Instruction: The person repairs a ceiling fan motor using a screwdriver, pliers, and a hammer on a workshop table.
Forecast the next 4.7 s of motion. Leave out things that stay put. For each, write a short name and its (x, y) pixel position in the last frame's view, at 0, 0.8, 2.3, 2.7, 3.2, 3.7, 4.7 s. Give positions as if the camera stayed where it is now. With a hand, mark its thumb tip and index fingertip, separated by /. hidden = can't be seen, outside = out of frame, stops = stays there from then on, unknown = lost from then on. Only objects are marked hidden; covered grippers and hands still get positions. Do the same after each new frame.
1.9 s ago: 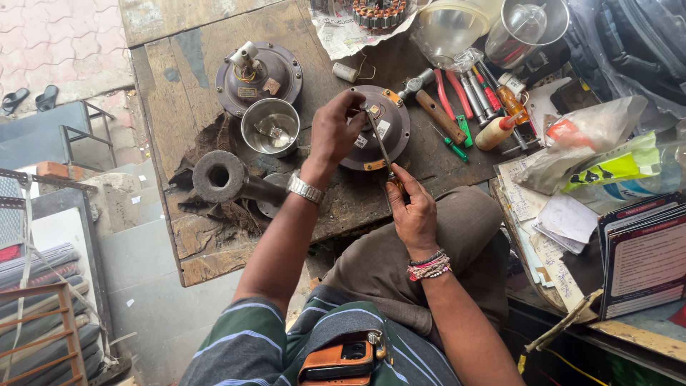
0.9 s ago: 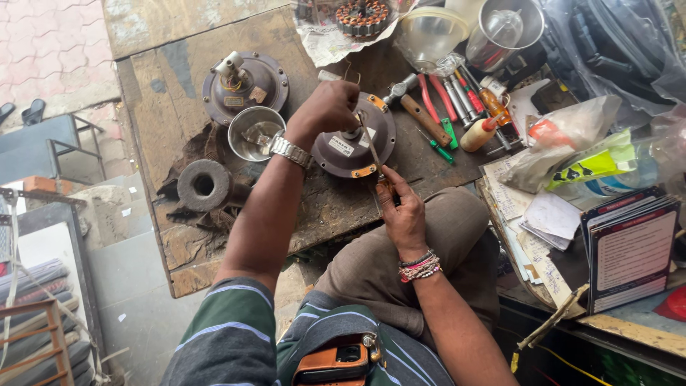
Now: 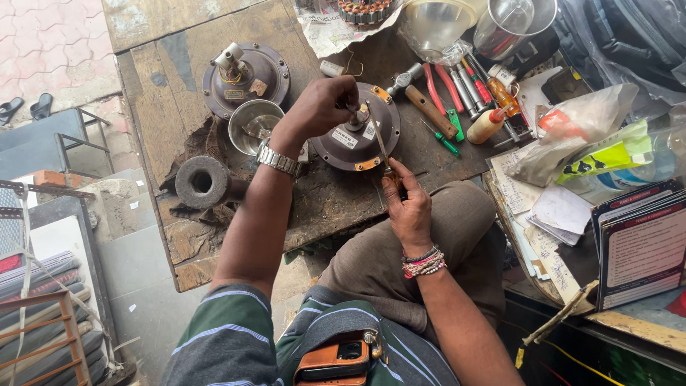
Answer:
screwdriver with black and amber handle: (388, 168) (381, 173) (378, 172) (404, 171) (397, 166) stops
right hand: (382, 181)/(390, 161) (378, 186)/(384, 166) (373, 175)/(377, 151) (396, 182)/(403, 160) (392, 180)/(401, 157) (389, 182)/(399, 160) (389, 180)/(396, 159)

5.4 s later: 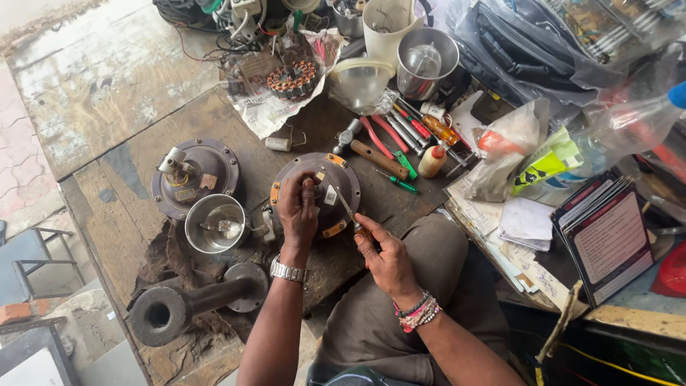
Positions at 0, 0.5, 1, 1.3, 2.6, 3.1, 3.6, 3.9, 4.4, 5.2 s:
screwdriver with black and amber handle: (355, 224) (356, 226) (356, 225) (358, 226) (358, 221) (363, 219) (373, 205) (403, 195) (404, 178) (397, 223)
left hand: (310, 180)/(313, 174) (313, 183)/(310, 175) (310, 182)/(309, 176) (317, 183)/(313, 173) (267, 201)/(259, 192) (289, 200)/(270, 187) (314, 200)/(275, 186) (317, 210)/(274, 192) (310, 217)/(270, 196) (306, 227)/(271, 207)
right hand: (356, 237)/(356, 215) (355, 241)/(356, 217) (355, 241)/(356, 217) (356, 240)/(358, 216) (358, 238)/(359, 215) (362, 233)/(365, 211) (373, 229)/(384, 206) (407, 210)/(424, 192) (394, 181)/(413, 148) (389, 223)/(400, 205)

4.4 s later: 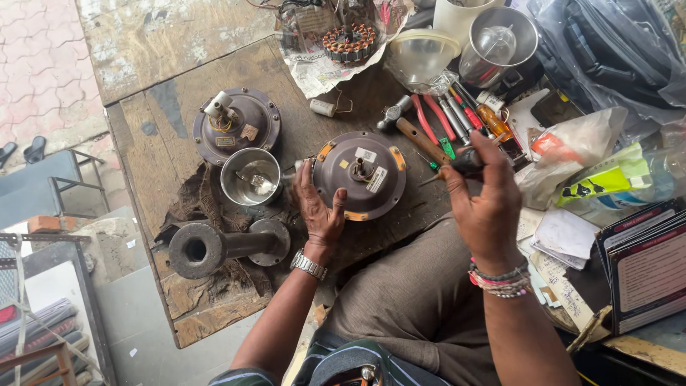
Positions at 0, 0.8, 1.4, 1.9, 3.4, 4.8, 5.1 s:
brown ceiling fan motor with orange tabs: (360, 176) (359, 181) (361, 177) (371, 163) (379, 155) stops
screwdriver with black and amber handle: (459, 166) (439, 211) (445, 202) (452, 195) (452, 181) (484, 197) (442, 187)
left hand: (345, 190)/(307, 162) (338, 200)/(305, 173) (323, 175)/(318, 175) (373, 137)/(347, 116) (405, 182)/(362, 103) (403, 183)/(362, 104) (398, 175)/(354, 99)
right hand: (447, 168)/(478, 136) (429, 210)/(447, 195) (432, 204)/(454, 185) (437, 198)/(463, 175) (445, 195)/(493, 187) (473, 208)/(530, 207) (444, 196)/(463, 187)

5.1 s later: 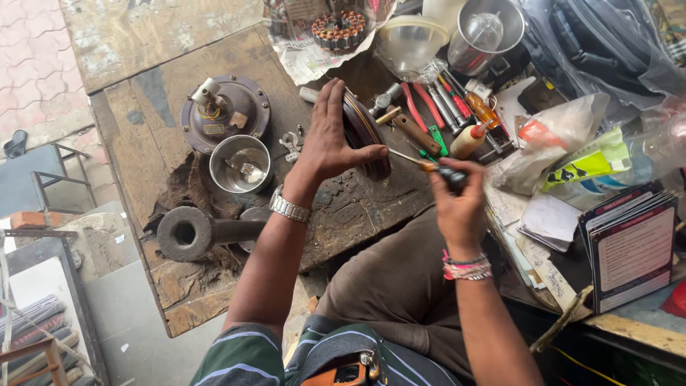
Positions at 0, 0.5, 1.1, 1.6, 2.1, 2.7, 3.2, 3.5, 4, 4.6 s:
brown ceiling fan motor with orange tabs: (362, 131) (363, 130) (361, 132) (364, 133) (363, 132) (363, 132) (362, 135) (362, 139) (368, 137) (368, 151)
screwdriver with black and amber handle: (429, 167) (405, 158) stops
screwdriver with red and green handle: (457, 100) (457, 100) (457, 100) (457, 100) (457, 100) (460, 97) (577, 100) (553, 191) hidden hidden
left hand: (385, 156)/(339, 80) (385, 154)/(338, 77) (383, 158)/(338, 81) (387, 158)/(342, 81) (386, 158)/(342, 81) (386, 161)/(343, 84) (385, 162)/(341, 82) (387, 167)/(345, 87) (394, 166)/(351, 86) (385, 135)/(353, 98)
right hand: (431, 176)/(449, 166) (429, 172)/(429, 166) (462, 155)/(476, 133) (472, 118)/(474, 110) (454, 118)/(468, 112) (464, 117)/(479, 112) (593, 91)/(607, 77) (573, 134)/(629, 126) (465, 166)/(534, 137) (467, 177)/(552, 145)

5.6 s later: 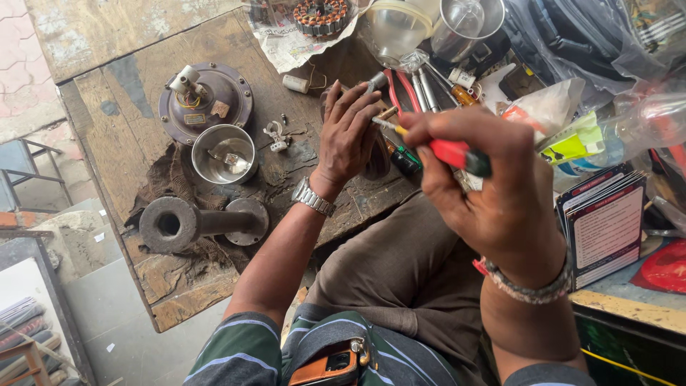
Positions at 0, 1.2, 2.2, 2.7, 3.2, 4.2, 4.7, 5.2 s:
brown ceiling fan motor with orange tabs: (362, 137) (354, 126) (357, 132) (356, 133) (357, 134) (353, 129) (357, 138) (360, 131)
screwdriver with red and green handle: (434, 146) (338, 46) (348, 27) (357, 22) (366, 31) (350, 5) (372, 18) (510, 143)
red-handled pliers: (401, 89) (394, 73) (504, 78) (517, 60) (569, 50) (475, 160) (478, 180) (478, 180)
left hand: (378, 120)/(380, 106) (352, 95)/(353, 90) (351, 94)/(349, 89) (354, 94)/(353, 89) (359, 94)/(358, 89) (350, 90)/(350, 84) (361, 106)/(354, 91) (383, 129)/(364, 85)
right hand: (415, 150)/(456, 117) (393, 101)/(401, 94) (484, 120)/(518, 77) (489, 120)/(522, 51) (493, 110)/(517, 37) (468, 178)/(488, 151) (338, 67)/(339, 58) (416, 123)/(418, 116)

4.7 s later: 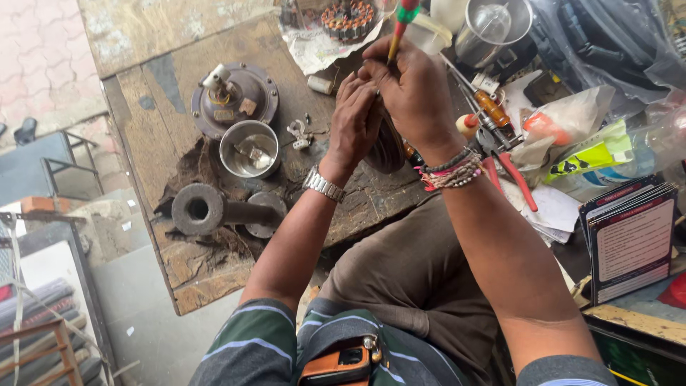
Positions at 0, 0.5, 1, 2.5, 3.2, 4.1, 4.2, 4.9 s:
brown ceiling fan motor with orange tabs: (382, 134) (385, 128) (382, 127) (380, 120) (379, 119) (379, 117) (381, 117) (369, 128)
screwdriver with red and green handle: (405, 16) (539, 141) (499, 147) (438, 89) (423, 62) (450, 59) (461, 64) (511, 178)
red-handled pliers: (505, 174) (505, 174) (505, 174) (499, 170) (567, 114) (548, 149) (518, 165) hidden
left hand: (388, 103)/(382, 89) (408, 127)/(392, 83) (405, 127)/(402, 100) (393, 107)/(394, 103) (391, 102)/(390, 99) (391, 101)/(392, 97) (394, 101)/(394, 98) (383, 119)/(392, 96)
right hand: (369, 63)/(370, 55) (443, 119)/(444, 112) (421, 121)/(421, 114) (496, 191)/(507, 170) (548, 176)/(599, 118) (541, 177)/(557, 148) (516, 186)/(525, 161) (492, 152)/(496, 147)

